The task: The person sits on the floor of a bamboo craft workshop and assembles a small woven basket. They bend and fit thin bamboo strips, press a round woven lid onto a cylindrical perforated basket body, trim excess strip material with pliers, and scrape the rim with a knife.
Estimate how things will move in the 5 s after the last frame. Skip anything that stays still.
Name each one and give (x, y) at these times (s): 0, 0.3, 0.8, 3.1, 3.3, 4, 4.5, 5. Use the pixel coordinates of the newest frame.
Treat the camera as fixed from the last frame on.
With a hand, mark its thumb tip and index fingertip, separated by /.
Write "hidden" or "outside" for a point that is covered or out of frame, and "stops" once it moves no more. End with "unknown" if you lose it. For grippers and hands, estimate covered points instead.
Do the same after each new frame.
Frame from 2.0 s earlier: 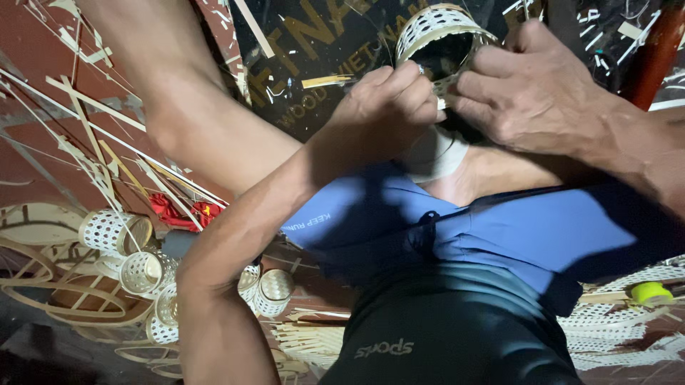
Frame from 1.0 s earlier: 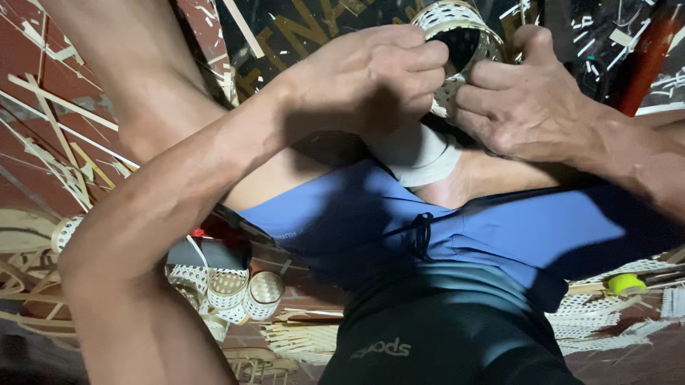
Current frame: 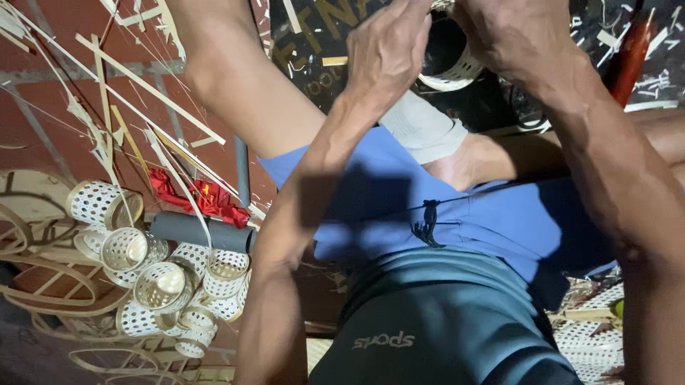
perforated cylindrical bamboo basket body: (449, 49) (453, 60) (455, 62) (472, 44) stops
round woven bamboo lid: hidden hidden hidden outside outside (479, 57) (478, 44) (479, 40)
left hand: (425, 20)/outside (430, 36)/(436, 14) (443, 33)/(445, 12) outside (415, 8)/outside (439, 67)/(438, 53) (439, 64)/(433, 41) (446, 63)/(435, 32)
right hand: (460, 11)/(478, 15) (463, 23)/(466, 14) (459, 25)/(468, 34) outside outside (519, 61)/(520, 56) (520, 47)/(522, 42) (520, 38)/(525, 36)

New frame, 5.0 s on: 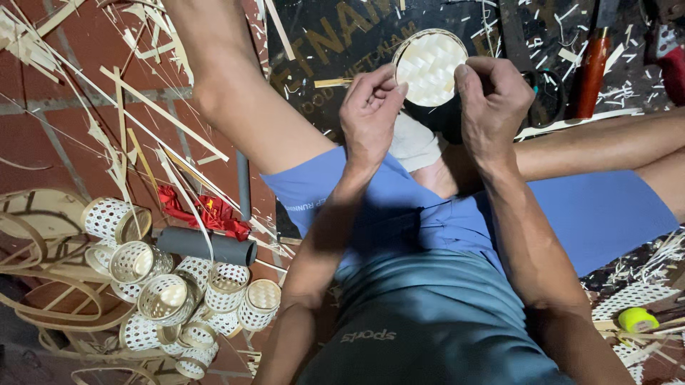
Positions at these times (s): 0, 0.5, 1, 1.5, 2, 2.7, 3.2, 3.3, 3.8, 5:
perforated cylindrical bamboo basket body: (430, 66) (429, 66) (433, 52) (429, 51) (428, 51) (435, 35) (435, 43) (434, 43) (437, 39) (405, 96)
round woven bamboo lid: (430, 71) (427, 68) (432, 53) (428, 53) (426, 54) (433, 41) (432, 48) (433, 48) (434, 44) (423, 80)
left hand: (406, 91)/(394, 65) (426, 99)/(387, 46) (429, 87)/(396, 36) (427, 76)/(395, 34) (423, 66)/(395, 36) (421, 68)/(394, 18) (418, 63)/(397, 28) (417, 64)/(397, 32) (407, 44)/(399, 22) (377, 108)/(390, 75)
right hand: (463, 68)/(468, 66) (454, 63)/(461, 46) (438, 70)/(457, 30) (438, 64)/(452, 26) (442, 68)/(456, 26) (445, 60)/outside (457, 43)/(460, 7) (459, 42)/(461, 13) (463, 29)/(461, 7) (433, 70)/(423, 50)

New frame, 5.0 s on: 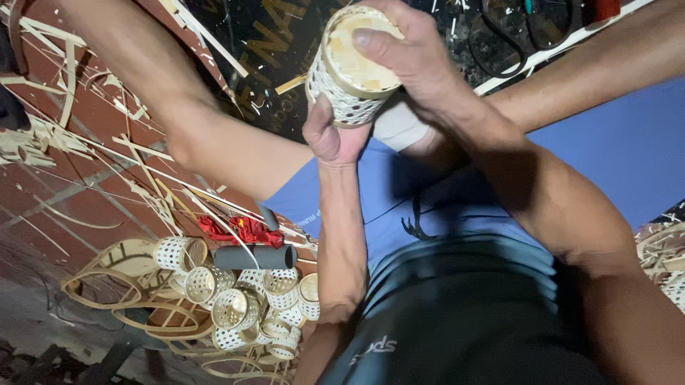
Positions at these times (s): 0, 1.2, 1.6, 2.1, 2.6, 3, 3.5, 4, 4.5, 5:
perforated cylindrical bamboo basket body: (350, 77) (328, 71) (334, 64) (337, 10) outside outside (367, 0) (378, 7) (375, 15) (379, 23)
round woven bamboo lid: (365, 49) (342, 56) (343, 44) (344, 22) outside outside (368, 5) (379, 14) (380, 20) (382, 29)
left hand: (323, 102)/(336, 51) (286, 92)/(325, 44) (287, 82)/(326, 36) (302, 27)/(305, 18) outside outside outside outside outside outside
right hand: (359, 39)/(346, 14) (345, 49)/(321, 10) (353, 30)/(323, 6) (355, 15)/outside outside outside outside outside outside outside/(394, 6)

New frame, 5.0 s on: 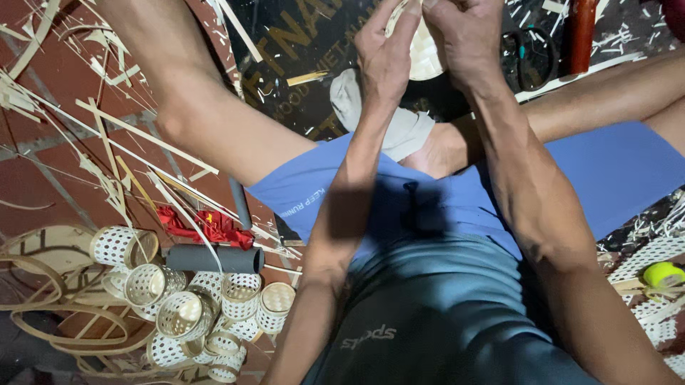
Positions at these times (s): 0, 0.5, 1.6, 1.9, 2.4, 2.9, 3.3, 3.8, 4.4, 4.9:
perforated cylindrical bamboo basket body: (422, 35) (428, 30) (432, 50) (435, 52) (431, 62) (435, 69) (438, 75) (435, 85) (456, 74) (457, 78)
left hand: (415, 8)/outside (410, 70)/(393, 35) (419, 82)/(423, 64) (426, 95)/(432, 72) (421, 91)/(427, 75) (424, 92)/(430, 76) (420, 96)/(430, 82) (416, 105)/(427, 91) (436, 100)/(444, 91) (434, 103)/(443, 95)
right hand: (429, 2)/(440, 22) (455, 45)/(464, 18) (455, 82)/(461, 71) (458, 88)/(458, 74) (451, 91)/(457, 80) (452, 92)/(461, 86) (454, 100)/(460, 91) (448, 98)/(456, 91) (467, 106)/(484, 95) (470, 98)/(488, 97)

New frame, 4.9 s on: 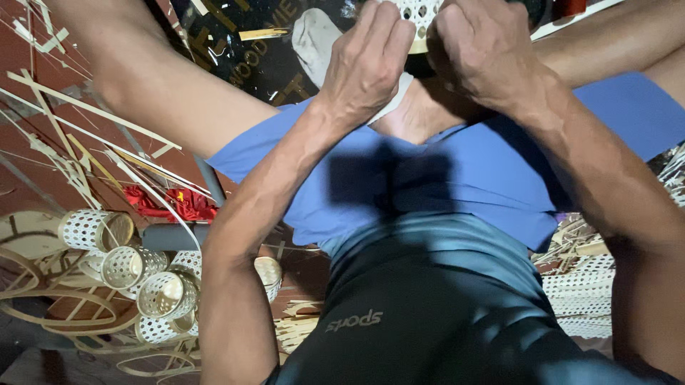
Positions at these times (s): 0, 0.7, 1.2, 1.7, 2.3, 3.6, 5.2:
perforated cylindrical bamboo basket body: (420, 16) outside outside outside outside outside outside
left hand: (394, 49)/(402, 37) (381, 13)/outside (395, 3)/outside (373, 8)/outside outside outside outside
right hand: (437, 42)/(456, 38) (421, 8)/(435, 6) (444, 11)/(451, 5) (416, 17)/outside outside outside unknown

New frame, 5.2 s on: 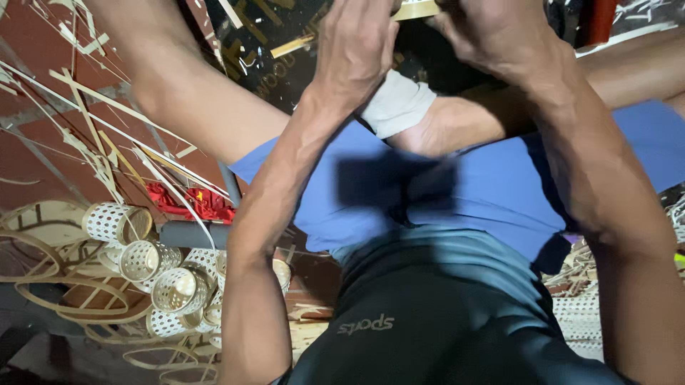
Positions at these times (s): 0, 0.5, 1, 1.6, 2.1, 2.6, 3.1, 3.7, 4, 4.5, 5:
perforated cylindrical bamboo basket body: (415, 5) outside (413, 8) (415, 5) (409, 13) (394, 42) (386, 71) (382, 76) (376, 75) (398, 10) (394, 18)
round woven bamboo lid: hidden (411, 8) (414, 17) (414, 13) (408, 19) (412, 27) (389, 71) (383, 74) (375, 71) (399, 20) (401, 51)
left hand: (393, 20)/outside outside/(354, 1) outside (380, 22)/outside (399, 25)/outside (414, 92)/outside (390, 131)/(366, 25) (365, 127)/(348, 42) (337, 122)/(346, 58) (369, 66)/(345, 2) (374, 62)/(353, 39)

